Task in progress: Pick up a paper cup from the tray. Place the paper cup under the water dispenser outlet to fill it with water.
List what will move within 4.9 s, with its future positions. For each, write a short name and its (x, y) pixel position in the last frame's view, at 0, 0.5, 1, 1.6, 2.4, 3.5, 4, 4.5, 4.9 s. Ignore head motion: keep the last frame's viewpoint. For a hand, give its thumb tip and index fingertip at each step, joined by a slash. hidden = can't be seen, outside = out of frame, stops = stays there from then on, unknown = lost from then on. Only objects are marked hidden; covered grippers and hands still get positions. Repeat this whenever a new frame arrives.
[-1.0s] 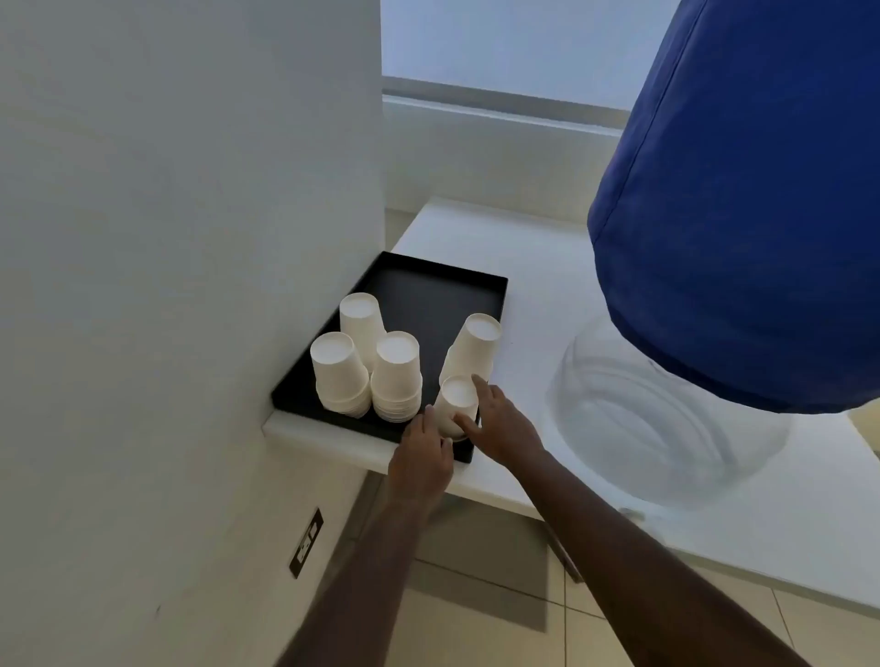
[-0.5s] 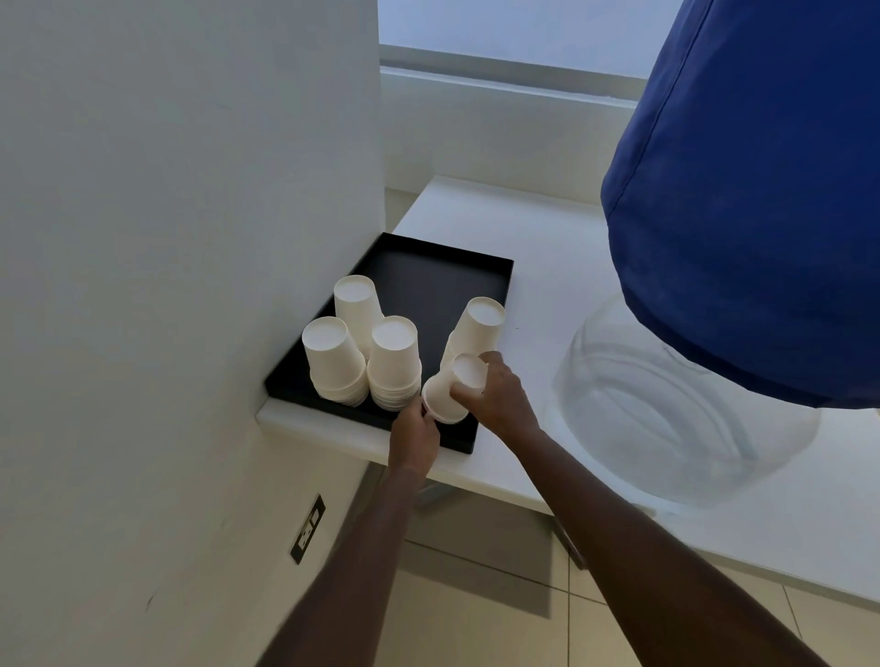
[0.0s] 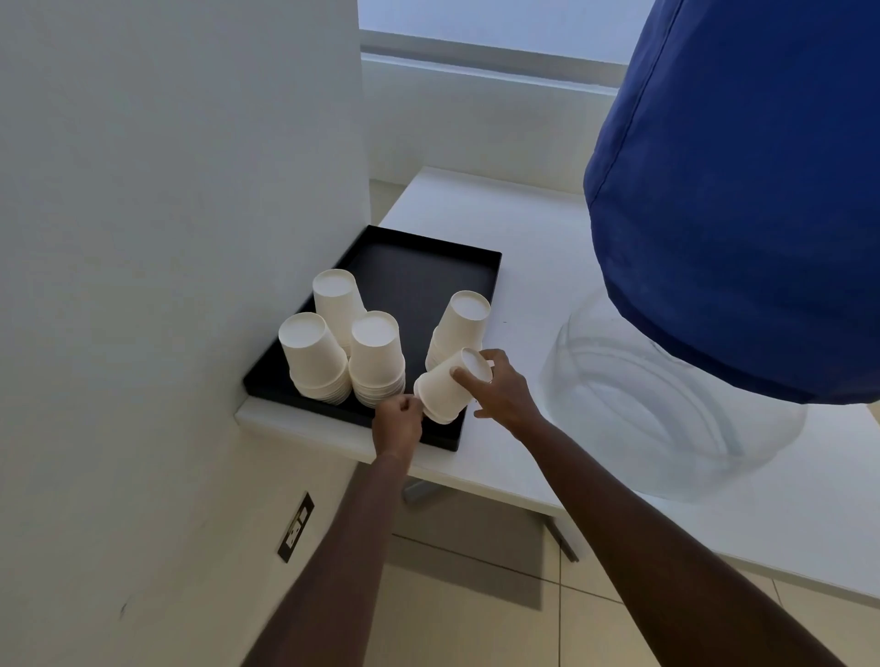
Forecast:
white paper cup: (454, 381) (464, 372) (480, 367) (547, 501) (643, 570) stops
white dispenser tap lever: hidden hidden hidden (665, 557) (668, 553) (671, 534) stops
left hand: (417, 403)/(428, 412) (412, 409)/(417, 405) (419, 405)/(398, 382) (563, 448)/(559, 450) (665, 565)/(655, 506) (659, 508)/(654, 508) (657, 503)/(652, 507) (653, 501)/(649, 505) (648, 498)/(648, 506)
right hand: (452, 369)/(478, 351) (461, 367)/(487, 339) (475, 367)/(515, 338) (529, 484)/(556, 451) (604, 594)/(644, 551) (602, 586)/(648, 541) stops

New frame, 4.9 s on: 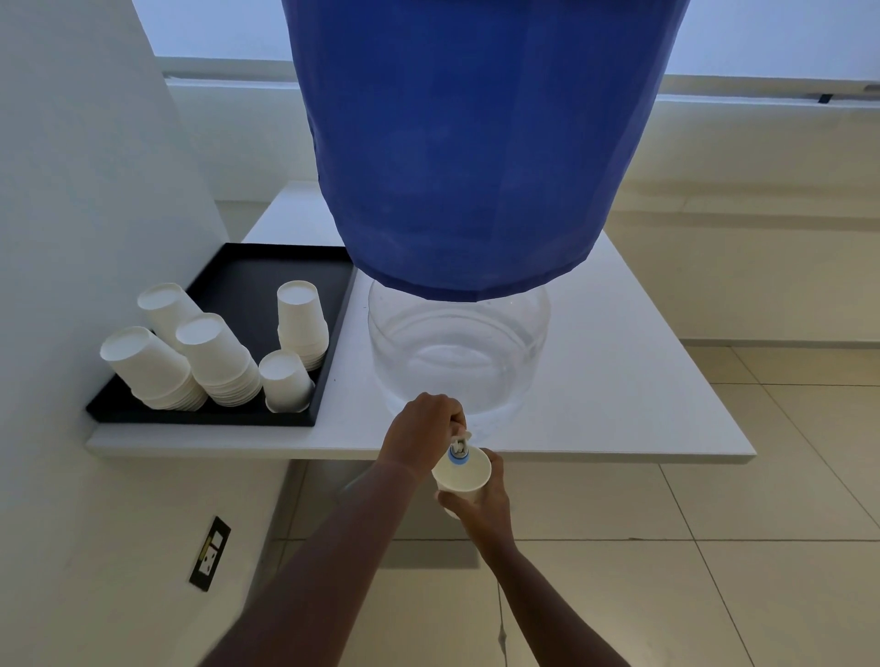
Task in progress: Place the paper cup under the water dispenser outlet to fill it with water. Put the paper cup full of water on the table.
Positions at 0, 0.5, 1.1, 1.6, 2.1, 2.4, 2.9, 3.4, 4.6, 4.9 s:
white paper cup: (462, 477) (459, 479) (459, 478) (458, 479) (457, 479) (458, 479) (468, 490) (479, 512) (611, 399) (612, 398)
white dispenser tap lever: (461, 435) (461, 435) (460, 434) (460, 434) (459, 435) (459, 441) (462, 451) stops
left hand: (450, 416)/(456, 423) (446, 415)/(456, 425) (444, 415)/(456, 426) (444, 417)/(455, 426) (447, 420)/(454, 428) (450, 426)/(457, 436) (459, 479)/(467, 449) (456, 481)/(460, 456) (543, 454)/(539, 411) (540, 455)/(532, 411)
right hand: (435, 496)/(465, 456) (434, 501)/(461, 459) (435, 499)/(461, 460) (434, 499)/(465, 457) (433, 499)/(465, 457) (430, 498)/(463, 457) (427, 503)/(459, 470) (456, 536)/(486, 489) (577, 411)/(619, 384) (577, 412)/(617, 385)

